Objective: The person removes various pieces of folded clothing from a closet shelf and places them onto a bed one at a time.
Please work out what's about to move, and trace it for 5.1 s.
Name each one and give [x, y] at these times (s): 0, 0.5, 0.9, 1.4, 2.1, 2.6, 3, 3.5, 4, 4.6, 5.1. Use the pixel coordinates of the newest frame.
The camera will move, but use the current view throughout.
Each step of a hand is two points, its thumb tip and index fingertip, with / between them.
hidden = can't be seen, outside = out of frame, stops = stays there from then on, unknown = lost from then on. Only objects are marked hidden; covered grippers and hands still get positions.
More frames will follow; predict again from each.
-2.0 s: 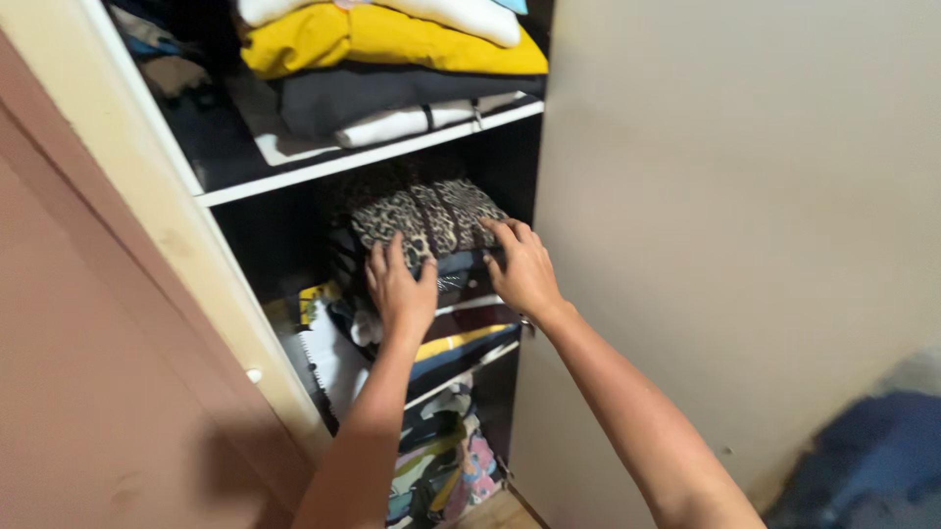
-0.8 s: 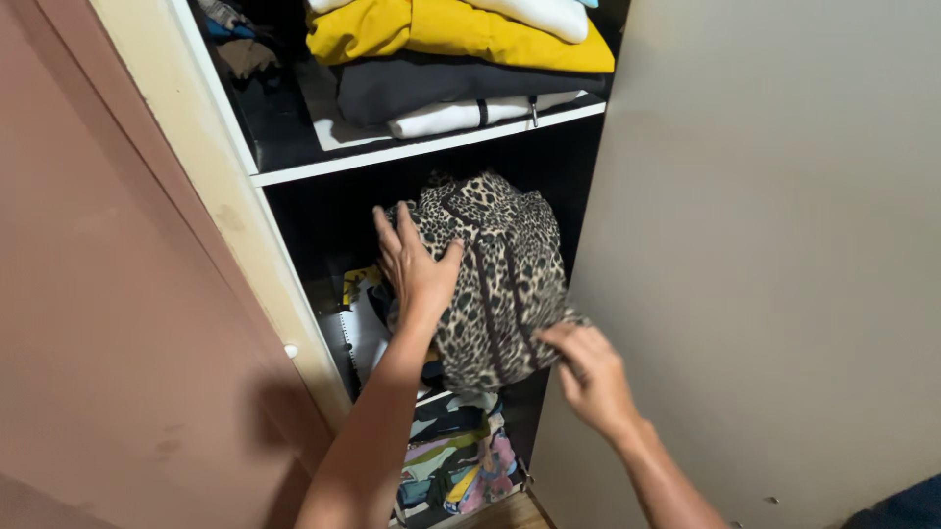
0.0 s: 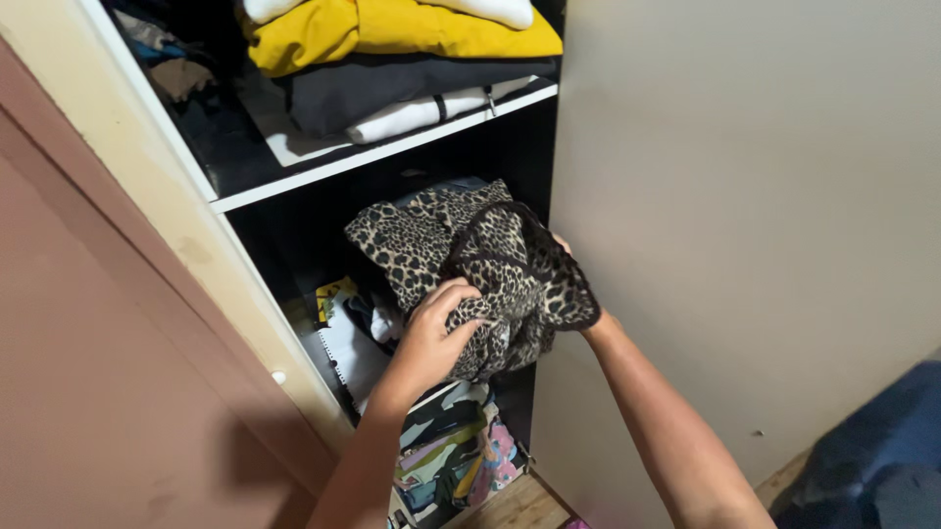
leopard-print jacket: [478, 276] [539, 325] [661, 450] outside outside outside outside outside outside stops
left hand: [480, 321]/[475, 296] [590, 357]/[590, 336] [736, 459]/[743, 430] outside outside outside outside outside outside [602, 88]/[615, 49] outside
right hand: [528, 278]/[519, 241] [675, 441]/[662, 425] outside outside outside outside outside outside outside [662, 153]/[658, 122] outside

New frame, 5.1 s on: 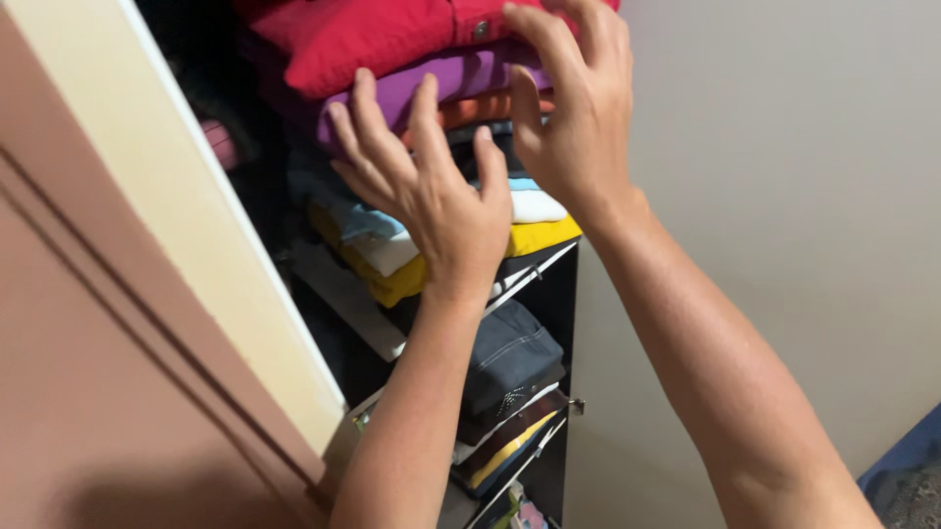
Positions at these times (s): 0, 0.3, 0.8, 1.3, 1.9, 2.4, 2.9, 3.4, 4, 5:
red collared shirt: [404, 37] [401, 11] [544, 49] [591, 189] [652, 454] outside outside outside outside outside
left hand: [484, 136]/[428, 80] [473, 154]/[423, 88] [428, 130]/[400, 93] [544, 143]/[502, 111] [682, 392]/[712, 369] [779, 503]/[785, 492] outside [926, 523]/[916, 518] outside outside
right hand: [524, 76]/[521, 27] [488, 41]/outside [676, 89]/[690, 53] [620, 293]/[629, 267] [719, 429]/[726, 391] outside outside outside outside outside

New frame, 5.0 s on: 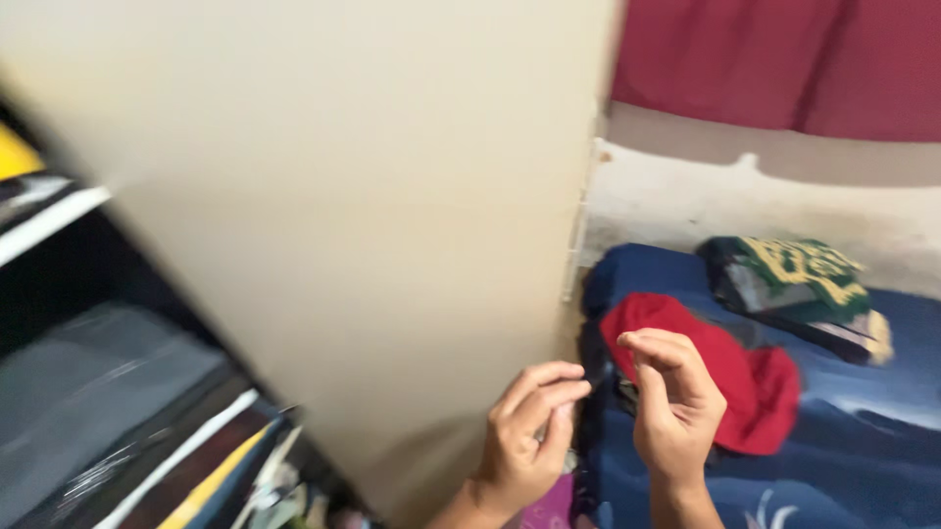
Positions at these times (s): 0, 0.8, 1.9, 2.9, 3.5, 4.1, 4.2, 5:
purple sweatshirt: outside outside outside [202, 421] outside outside [671, 528] [763, 351]
left hand: [561, 398]/[580, 386] outside unknown
right hand: [640, 356]/[634, 341] outside unknown

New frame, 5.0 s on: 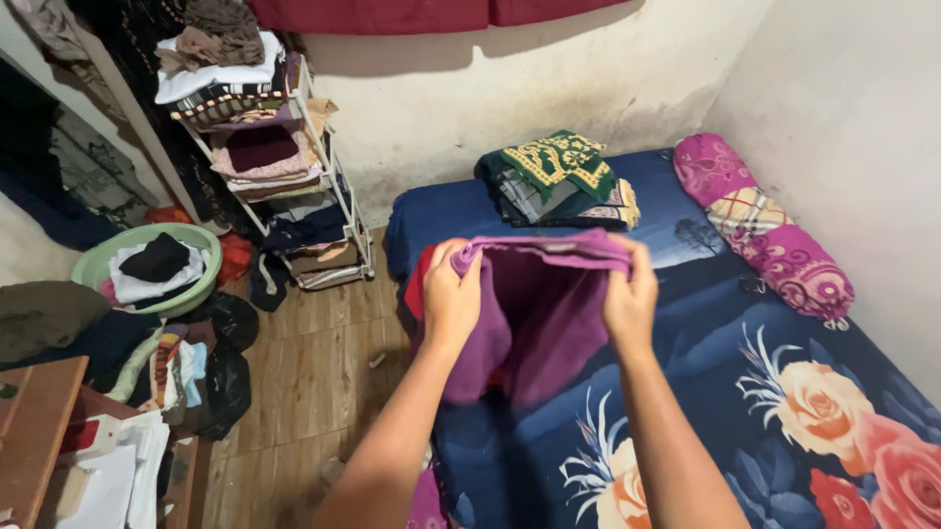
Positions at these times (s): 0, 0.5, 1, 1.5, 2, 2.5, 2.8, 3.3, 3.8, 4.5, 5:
purple sweatshirt: [532, 312] [495, 312] [462, 357] stops
left hand: [475, 255]/[470, 247] [470, 381]/[456, 359] [450, 409]/[437, 374] unknown
right hand: [616, 256]/[608, 240] [556, 383]/[559, 360] [492, 365]/[482, 343] outside unknown

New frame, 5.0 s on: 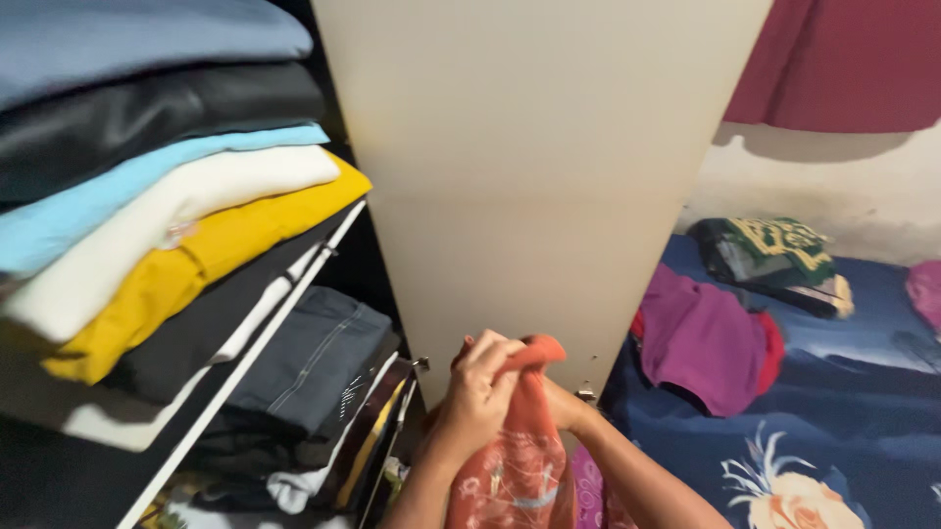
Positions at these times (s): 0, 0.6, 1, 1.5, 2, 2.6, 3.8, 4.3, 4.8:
orange printed sweatshirt: [512, 448] [654, 384] [765, 334] [789, 291] [888, 169] [668, 319] stops
grey collared shirt with white stitching: [312, 357] [312, 357] [312, 357] [312, 357] [312, 357] [312, 357] [312, 357] [306, 333] [380, 385]
left hand: [510, 367]/[522, 347] [621, 383]/[634, 368] [683, 382]/[680, 380] [698, 310]/[696, 312] [739, 257]/[744, 251] [704, 328]/[707, 318] [379, 389]/[347, 383] [350, 407]/[293, 407] [317, 390]/[238, 401]
right hand: [495, 399]/[483, 357] [689, 403]/[701, 404] [769, 403]/[764, 393] [792, 346]/[782, 339] [848, 301]/[852, 278] [712, 346]/[708, 338] [398, 357]/[382, 341] [359, 333]/[331, 314] [471, 424]/[446, 406]

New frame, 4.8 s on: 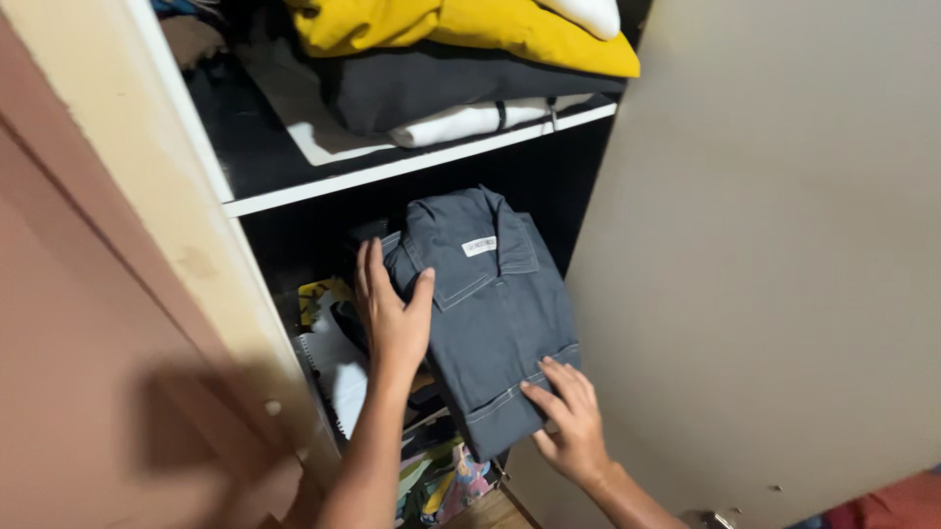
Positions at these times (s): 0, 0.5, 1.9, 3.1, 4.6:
grey collared shirt with white stitching: [485, 316] [496, 300] outside outside outside
left hand: [430, 274]/[373, 237] [489, 322]/[487, 291] outside outside/[900, 516] [487, 322]/[478, 293]
right hand: [540, 420]/[528, 381] [564, 369]/[561, 322] outside outside [532, 297]/[520, 248]

